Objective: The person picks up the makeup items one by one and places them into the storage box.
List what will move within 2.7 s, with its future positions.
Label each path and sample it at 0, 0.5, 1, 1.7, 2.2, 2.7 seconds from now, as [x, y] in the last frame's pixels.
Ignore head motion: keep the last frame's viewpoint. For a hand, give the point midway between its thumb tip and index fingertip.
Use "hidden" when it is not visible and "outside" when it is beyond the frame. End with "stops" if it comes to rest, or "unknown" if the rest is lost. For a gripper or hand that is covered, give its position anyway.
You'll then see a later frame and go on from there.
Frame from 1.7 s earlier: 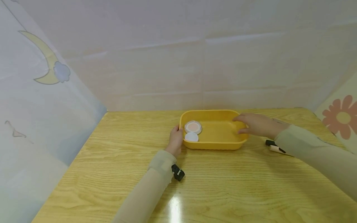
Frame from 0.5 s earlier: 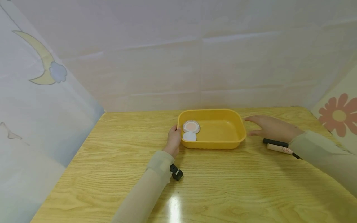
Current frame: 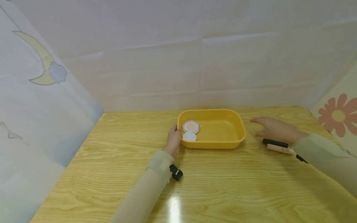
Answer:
right hand: [256, 128] [264, 126] [269, 126] [273, 125] stops

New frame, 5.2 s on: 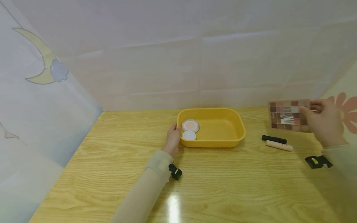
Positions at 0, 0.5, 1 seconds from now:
checkered eyeshadow palette: [291, 116] [277, 115] [268, 116]
right hand: [311, 104] [296, 101] [285, 103]

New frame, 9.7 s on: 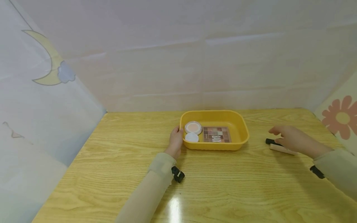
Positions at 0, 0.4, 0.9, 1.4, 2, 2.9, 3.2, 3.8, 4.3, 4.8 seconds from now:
black makeup tube: [276, 143] [276, 143] [277, 143] [276, 140] [276, 138] [275, 134] [275, 132] [271, 128] [267, 125] [261, 125]
right hand: [278, 138] [282, 140] [281, 140] [279, 138] [278, 137] [277, 136] [276, 133] [272, 130] [267, 127] [261, 127]

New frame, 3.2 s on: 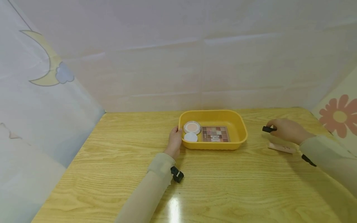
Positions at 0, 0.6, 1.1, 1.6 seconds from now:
black makeup tube: [273, 131] [269, 127] [265, 124] [259, 124]
right hand: [275, 133] [270, 129] [266, 126] [260, 126]

